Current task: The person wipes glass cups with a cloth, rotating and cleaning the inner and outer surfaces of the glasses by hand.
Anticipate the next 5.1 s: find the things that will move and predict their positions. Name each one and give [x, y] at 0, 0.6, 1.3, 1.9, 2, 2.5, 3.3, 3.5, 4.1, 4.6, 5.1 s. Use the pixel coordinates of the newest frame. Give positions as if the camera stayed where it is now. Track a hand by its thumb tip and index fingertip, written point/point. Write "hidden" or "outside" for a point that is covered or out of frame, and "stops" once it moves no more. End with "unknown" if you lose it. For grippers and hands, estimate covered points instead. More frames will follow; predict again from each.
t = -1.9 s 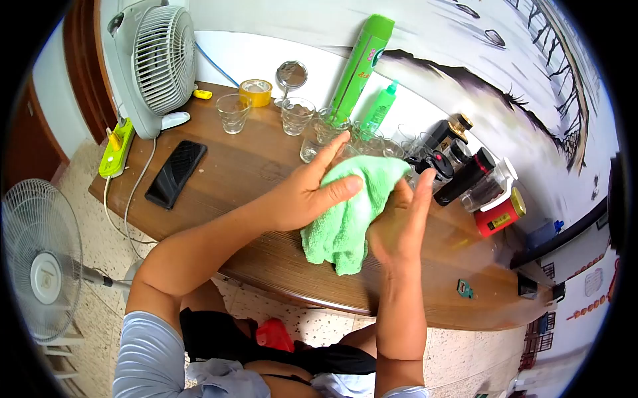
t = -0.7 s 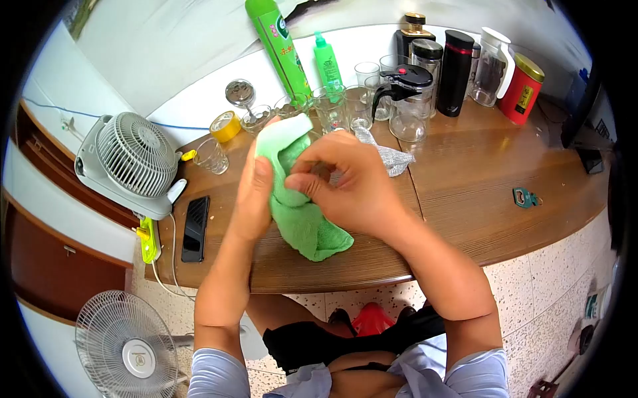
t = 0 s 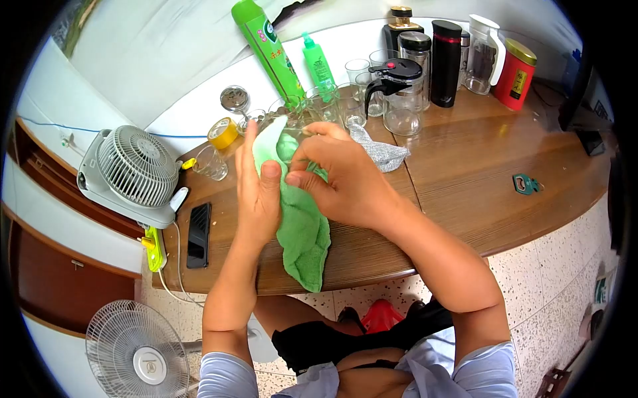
green cloth: [299, 211] [303, 210] [297, 216] [293, 222] [292, 222] [294, 213] [304, 226] [301, 226] [300, 224] [294, 224] [290, 224]
clear faceted glass cup: [299, 167] [302, 154] [293, 175] [291, 196] [289, 198] [290, 185] [300, 188] [296, 191] [299, 183] [289, 175] [282, 177]
left hand: [261, 165]/[266, 128] [304, 182]/[283, 131] [244, 155]/[292, 148] [223, 146]/[303, 149] [220, 147]/[300, 147] [240, 166]/[278, 145] [260, 166]/[302, 156] [234, 154]/[292, 152] [255, 156]/[302, 156] [248, 166]/[296, 152] [214, 156]/[284, 148]
right hand: [298, 178]/[302, 171] [300, 157]/[309, 155] [294, 175]/[297, 173] [291, 200]/[294, 198] [290, 200]/[292, 197] [294, 194]/[300, 193] [291, 198]/[299, 186] [292, 206]/[293, 189] [298, 189]/[301, 183] [299, 197]/[297, 191] [294, 196]/[293, 186]

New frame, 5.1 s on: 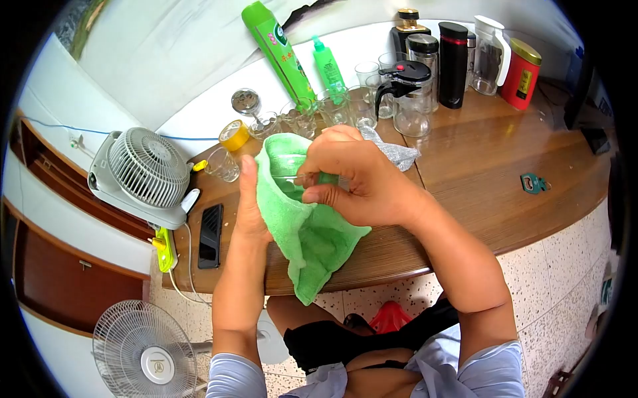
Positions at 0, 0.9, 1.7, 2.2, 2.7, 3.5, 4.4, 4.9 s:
clear faceted glass cup: [297, 177] [309, 181] [302, 180] [310, 188] [310, 183] [309, 187] [297, 180] [308, 184]
left hand: [230, 156]/[298, 149] [292, 174]/[311, 157] [251, 148]/[302, 145] [277, 154]/[315, 158] [275, 156]/[310, 155] [274, 163]/[311, 156] [232, 144]/[291, 142] [274, 179]/[310, 159]
right hand: [310, 196]/[308, 186] [313, 199]/[312, 187] [308, 197]/[304, 178] [303, 209]/[304, 189] [310, 202]/[308, 187] [304, 208]/[304, 194] [300, 196]/[303, 178] [309, 195]/[301, 182]

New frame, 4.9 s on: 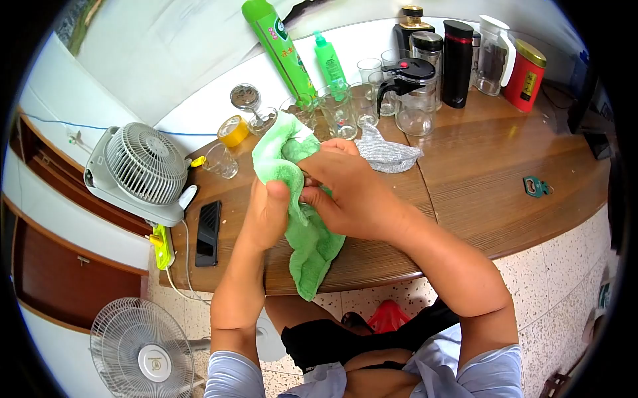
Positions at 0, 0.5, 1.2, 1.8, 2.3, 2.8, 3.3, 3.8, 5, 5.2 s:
green cloth: [303, 214] [296, 227] [298, 226] [303, 226] [313, 222] [304, 225] [306, 224] [315, 227] [308, 222] [302, 212]
clear faceted glass cup: [308, 183] [294, 198] [300, 197] [305, 190] [309, 171] [301, 190] [305, 190] [315, 176] [313, 175] [303, 165]
left hand: [273, 179]/[310, 158] [232, 141]/[309, 142] [251, 143]/[306, 134] [263, 145]/[303, 143] [280, 161]/[305, 135] [252, 145]/[316, 143] [256, 147]/[303, 135] [331, 195]/[304, 134] [261, 152]/[315, 148] [244, 140]/[315, 141]
right hand: [308, 195]/[301, 181] [294, 218]/[291, 204] [302, 208]/[296, 201] [304, 198]/[309, 192] [301, 182]/[303, 168] [296, 204]/[302, 188] [297, 207]/[317, 199] [306, 164]/[316, 175] [305, 180]/[286, 154] [301, 178]/[293, 146]

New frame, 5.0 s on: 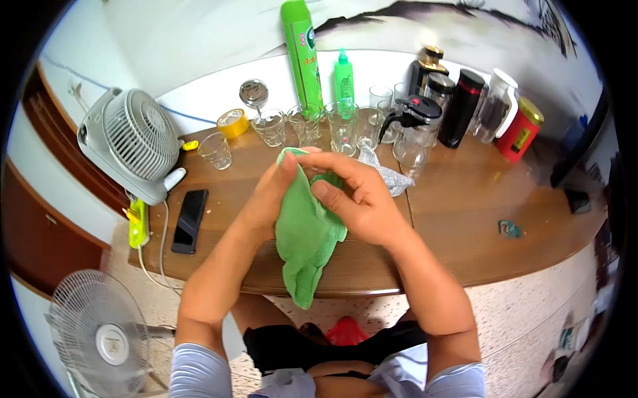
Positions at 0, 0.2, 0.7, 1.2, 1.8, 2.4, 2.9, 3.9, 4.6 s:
green cloth: [306, 227] [301, 217] [301, 231] [293, 226] [298, 229] [301, 222] [298, 226] [304, 223] [300, 216]
clear faceted glass cup: [321, 184] [314, 173] [314, 185] [311, 182] [306, 197] [313, 180] [306, 173] [315, 176] [312, 181]
left hand: [280, 152]/[322, 159] [261, 136]/[326, 153] [295, 161]/[315, 148] [291, 164]/[306, 141] [274, 144]/[309, 156] [287, 150]/[316, 150] [320, 179]/[295, 138] [311, 177]/[290, 128] [300, 160]/[322, 157]
right hand: [315, 187]/[303, 160] [312, 184]/[310, 153] [310, 197]/[302, 170] [315, 199]/[314, 172] [297, 233]/[294, 149] [293, 215]/[316, 138] [301, 209]/[307, 134] [304, 209]/[318, 138] [310, 202]/[308, 135]

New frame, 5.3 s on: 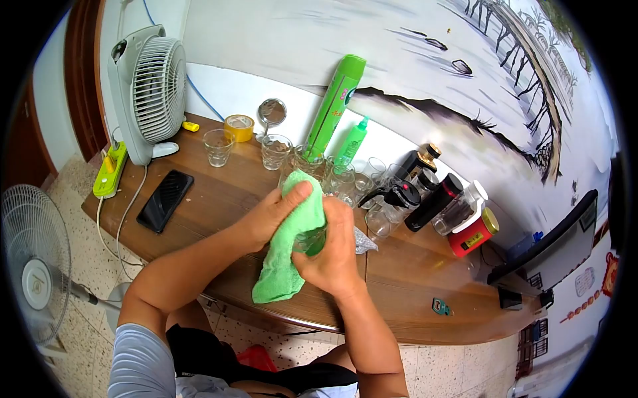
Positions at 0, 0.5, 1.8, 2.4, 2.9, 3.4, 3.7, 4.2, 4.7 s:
clear faceted glass cup: [310, 231] [320, 224] [306, 229] [318, 226] [317, 219] [318, 220] [320, 211] [331, 207] [323, 210]
left hand: [306, 185]/[321, 199] [316, 199]/[331, 203] [288, 165]/[321, 196] [316, 204]/[328, 197] [318, 206]/[316, 180] [298, 173]/[327, 193] [323, 216]/[312, 177] [313, 191]/[330, 204] [323, 235]/[318, 178]
right hand: [300, 243]/[320, 197] [300, 238]/[331, 198] [289, 245]/[320, 210] [293, 243]/[326, 194] [299, 240]/[337, 184] [297, 243]/[347, 184] [310, 235]/[338, 184] [305, 232]/[352, 187] [299, 235]/[347, 185]

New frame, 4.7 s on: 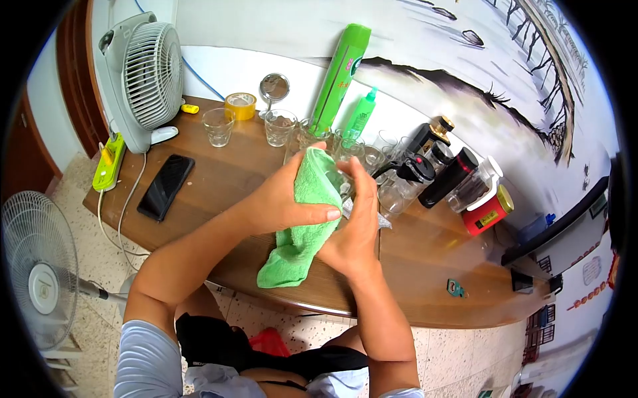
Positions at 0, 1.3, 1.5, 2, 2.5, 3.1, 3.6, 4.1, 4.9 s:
green cloth: [304, 219] [303, 222] [303, 217] [297, 212] [299, 210] [303, 223] [311, 231] [325, 240] [311, 212]
clear faceted glass cup: [332, 186] [334, 196] [328, 194] [323, 201] [331, 184] [327, 196] [350, 194] [345, 191] [364, 183]
left hand: [333, 214]/[325, 151] [332, 185]/[339, 181] [325, 175]/[335, 173] [302, 142]/[335, 161] [306, 149]/[319, 167] [316, 181]/[316, 167] [315, 187]/[317, 174] [329, 222]/[339, 205] [298, 159]/[323, 143]
right hand: [306, 215]/[358, 157] [309, 215]/[353, 157] [309, 215]/[338, 164] [290, 234]/[340, 166] [304, 221]/[355, 155] [309, 230]/[347, 157] [321, 226]/[354, 157] [325, 218]/[340, 162] [334, 199]/[379, 157]

